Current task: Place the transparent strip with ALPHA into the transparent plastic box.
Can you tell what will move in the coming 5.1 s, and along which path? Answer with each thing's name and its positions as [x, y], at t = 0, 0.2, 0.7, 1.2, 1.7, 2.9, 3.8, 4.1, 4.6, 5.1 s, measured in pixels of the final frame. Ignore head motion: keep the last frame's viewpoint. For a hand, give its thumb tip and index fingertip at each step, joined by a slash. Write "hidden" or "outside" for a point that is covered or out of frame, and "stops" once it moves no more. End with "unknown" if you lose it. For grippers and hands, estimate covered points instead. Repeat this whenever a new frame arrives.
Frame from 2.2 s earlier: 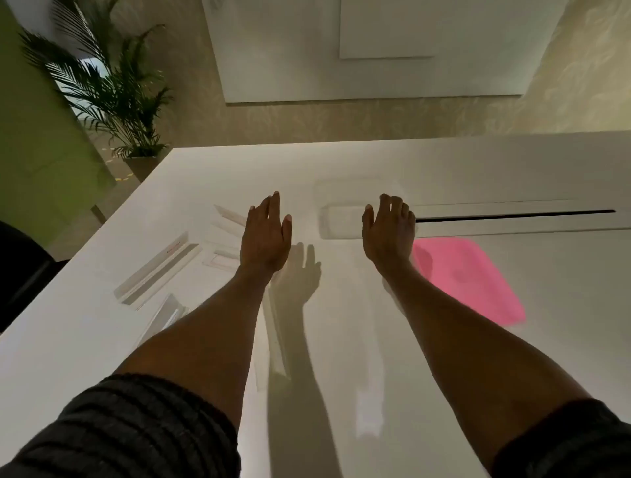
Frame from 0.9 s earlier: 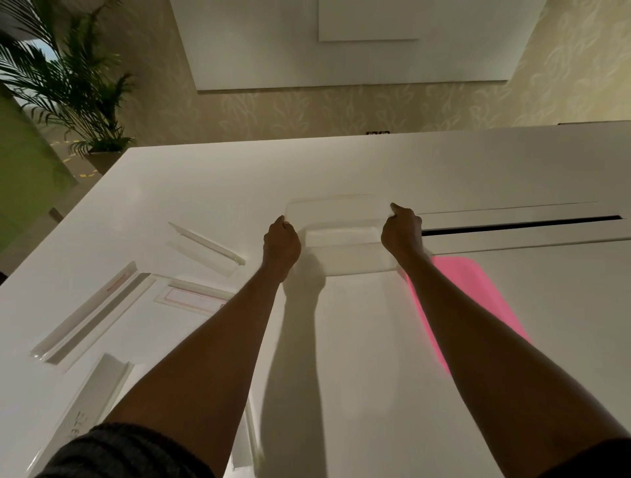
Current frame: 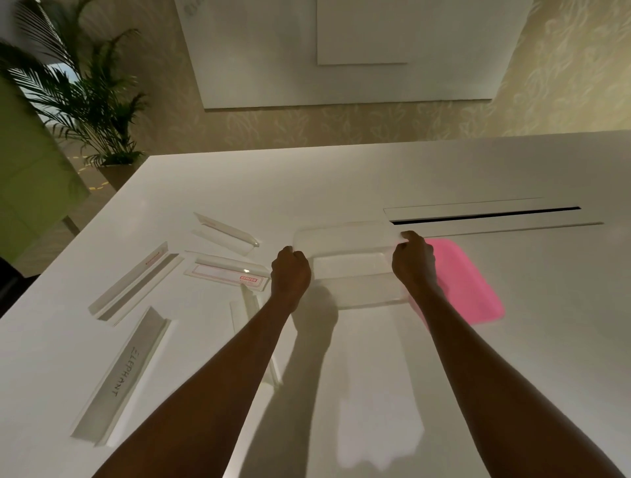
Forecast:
transparent strip labeled ALPHA: [226, 234] [226, 234] [226, 234] [226, 234] [225, 234] [256, 212] [327, 235] [344, 239] [349, 256] [348, 269]
left hand: [290, 258]/[295, 262] [291, 245]/[287, 241] [251, 221]/[246, 209] [203, 228]/[205, 214] [213, 225]/[223, 228] [232, 225]/[240, 209] [305, 255]/[310, 241] [324, 251]/[326, 230] [337, 264]/[332, 243] [329, 262]/[326, 252]
right hand: [407, 249]/[403, 235] [397, 232]/[406, 223] [307, 211]/[308, 201] [242, 223]/[243, 216] [242, 232]/[239, 227] [275, 202]/[287, 199] [368, 226]/[375, 210] [364, 253]/[362, 227] [368, 265]/[366, 251] [368, 260]/[362, 246]

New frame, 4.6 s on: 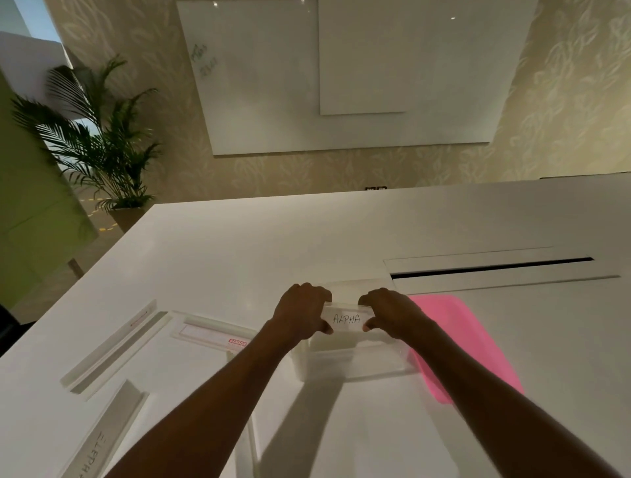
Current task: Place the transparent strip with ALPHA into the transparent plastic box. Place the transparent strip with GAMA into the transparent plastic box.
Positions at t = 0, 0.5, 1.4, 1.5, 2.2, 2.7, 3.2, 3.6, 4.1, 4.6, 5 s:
transparent strip labeled GAMA: [214, 333] [214, 333] [214, 333] [214, 333] [214, 333] [214, 333] [206, 333] [193, 301] [171, 288] [208, 282] [302, 297]
left hand: [331, 328]/[327, 304] [325, 324]/[322, 312] [319, 307]/[318, 307] [322, 292]/[316, 296] [208, 291]/[209, 297] [197, 321]/[204, 302] [199, 315]/[214, 316] [194, 287]/[203, 284] [188, 294]/[195, 276] [232, 305]/[228, 282] [227, 273]/[267, 278]
right hand: [367, 328]/[364, 312] [367, 321]/[361, 305] [365, 313]/[373, 315] [355, 301]/[363, 304] [260, 286]/[267, 289] [216, 321]/[229, 312] [234, 323]/[228, 328] [192, 266]/[205, 283] [233, 266]/[237, 276] [260, 286]/[262, 279] [353, 285]/[354, 278]

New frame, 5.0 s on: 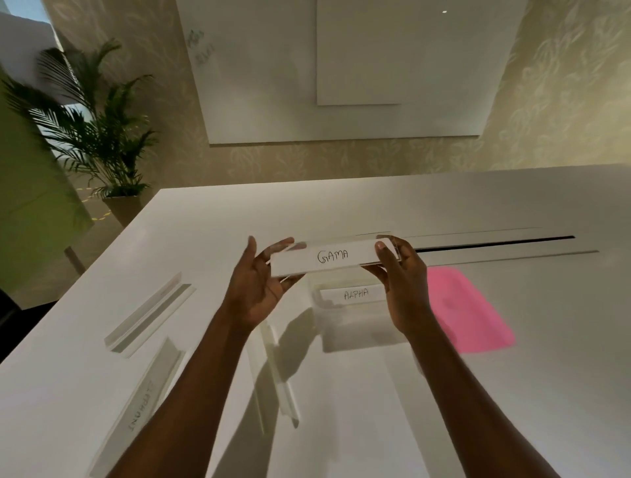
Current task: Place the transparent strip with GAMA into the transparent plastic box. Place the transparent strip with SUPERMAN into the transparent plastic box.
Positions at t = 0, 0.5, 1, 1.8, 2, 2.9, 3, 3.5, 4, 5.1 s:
transparent strip labeled GAMA: [332, 256] [362, 254] [360, 278] [365, 306] [365, 306] [366, 316] stops
transparent strip labeled SUPERMAN: [148, 314] [148, 314] [148, 314] [148, 314] [148, 314] [148, 314] [148, 314] [148, 314] [162, 294] [201, 270]
left hand: [264, 237]/[298, 242] [339, 275]/[341, 254] [344, 287]/[343, 267] [352, 307]/[347, 292] [351, 304]/[347, 295] [347, 280]/[337, 288] [336, 265]/[330, 274] [216, 269]/[213, 279] [155, 298]/[144, 291] [181, 274]/[185, 268]
right hand: [377, 246]/[375, 242] [397, 249]/[400, 241] [378, 291]/[377, 280] [382, 302]/[379, 288] [384, 295]/[376, 289] [385, 295]/[383, 294] [375, 286]/[376, 287] [273, 255]/[277, 256] [180, 287]/[173, 282] [222, 247]/[251, 237]

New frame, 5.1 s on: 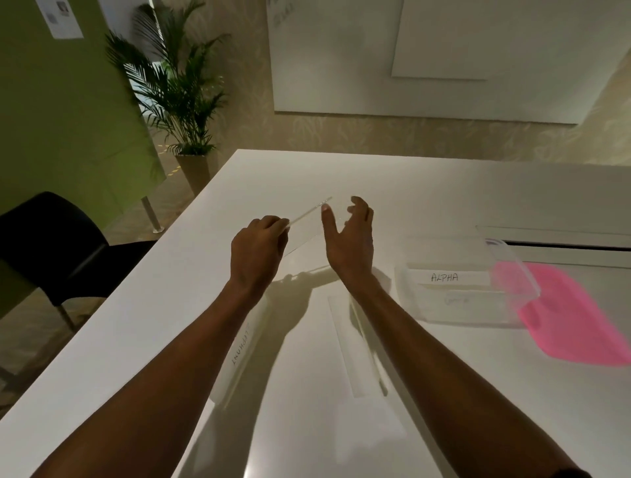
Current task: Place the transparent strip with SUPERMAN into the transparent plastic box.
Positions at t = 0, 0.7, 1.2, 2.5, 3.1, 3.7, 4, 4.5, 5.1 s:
transparent strip labeled SUPERMAN: [299, 229] [410, 238] [463, 261] [459, 261] [456, 274] stops
left hand: [284, 229]/[287, 224] [402, 243]/[384, 215] [453, 277]/[453, 272] [446, 267]/[439, 237] [441, 273]/[433, 254] [426, 266]/[430, 253] [432, 269]/[429, 256] [435, 256]/[430, 256] [365, 276]/[367, 283]
right hand: [329, 207]/[353, 202] [445, 226]/[441, 234] [510, 247]/[493, 256] [474, 267]/[475, 248] [470, 277]/[469, 259] [480, 275]/[478, 262] [480, 274]/[481, 273] [471, 273]/[474, 270] [418, 298]/[415, 297]

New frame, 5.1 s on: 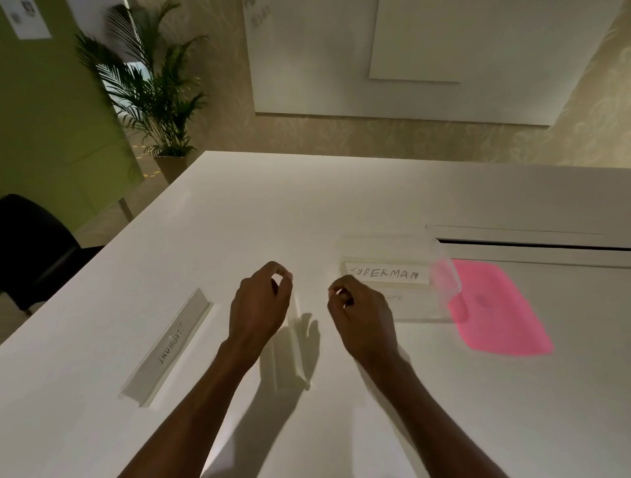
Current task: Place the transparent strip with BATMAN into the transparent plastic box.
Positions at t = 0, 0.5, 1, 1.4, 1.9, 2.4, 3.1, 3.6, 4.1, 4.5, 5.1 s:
transparent strip labeled BATMAN: [288, 343] [294, 323] [289, 311] [276, 289] [300, 296] [336, 307] [372, 273] [394, 259] [392, 280] [391, 288] [389, 292]
left hand: [287, 275]/[290, 281] [290, 301]/[286, 305] [283, 306]/[286, 316] [263, 290]/[265, 286] [296, 304]/[292, 290] [266, 289]/[281, 290] [347, 286]/[353, 254] [381, 267]/[372, 245] [379, 288]/[367, 270] [375, 288]/[362, 280] [367, 274]/[367, 274]
right hand: [335, 295]/[333, 295] [287, 332]/[292, 309] [274, 345]/[283, 313] [306, 311]/[318, 289] [341, 298]/[351, 285] [389, 295]/[391, 279] [407, 285]/[415, 246] [412, 278]/[414, 264] [412, 288]/[415, 272] [412, 280]/[416, 276] [420, 286]/[420, 281]

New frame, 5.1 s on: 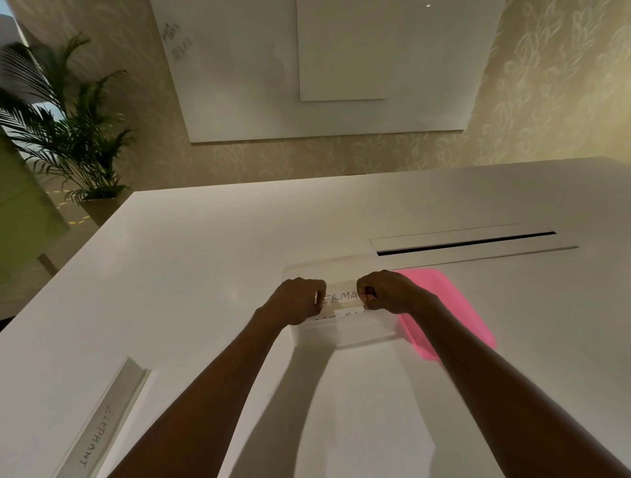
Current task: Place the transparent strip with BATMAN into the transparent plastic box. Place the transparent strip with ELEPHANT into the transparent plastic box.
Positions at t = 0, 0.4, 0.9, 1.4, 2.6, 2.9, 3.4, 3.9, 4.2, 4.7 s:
transparent strip labeled ELEPHANT: [100, 430] [100, 430] [100, 430] hidden [149, 335] [149, 312] [194, 312] [265, 322] [297, 321] [341, 277]
left hand: [316, 303]/[316, 303] [316, 301]/[315, 306] [255, 284]/[257, 295] [130, 360]/[124, 359] [105, 317]/[102, 325] [104, 315]/[99, 308] [144, 331]/[155, 327] [213, 316]/[220, 307] [279, 353]/[282, 328] [321, 296]/[315, 264]
right hand: [370, 306]/[368, 300] [365, 307]/[371, 302] [293, 268]/[310, 279] [154, 337]/[178, 343] [160, 323]/[170, 289] [190, 307]/[198, 296] [229, 305]/[240, 298] [299, 305]/[298, 297] [339, 297]/[335, 291] [352, 281]/[356, 256]

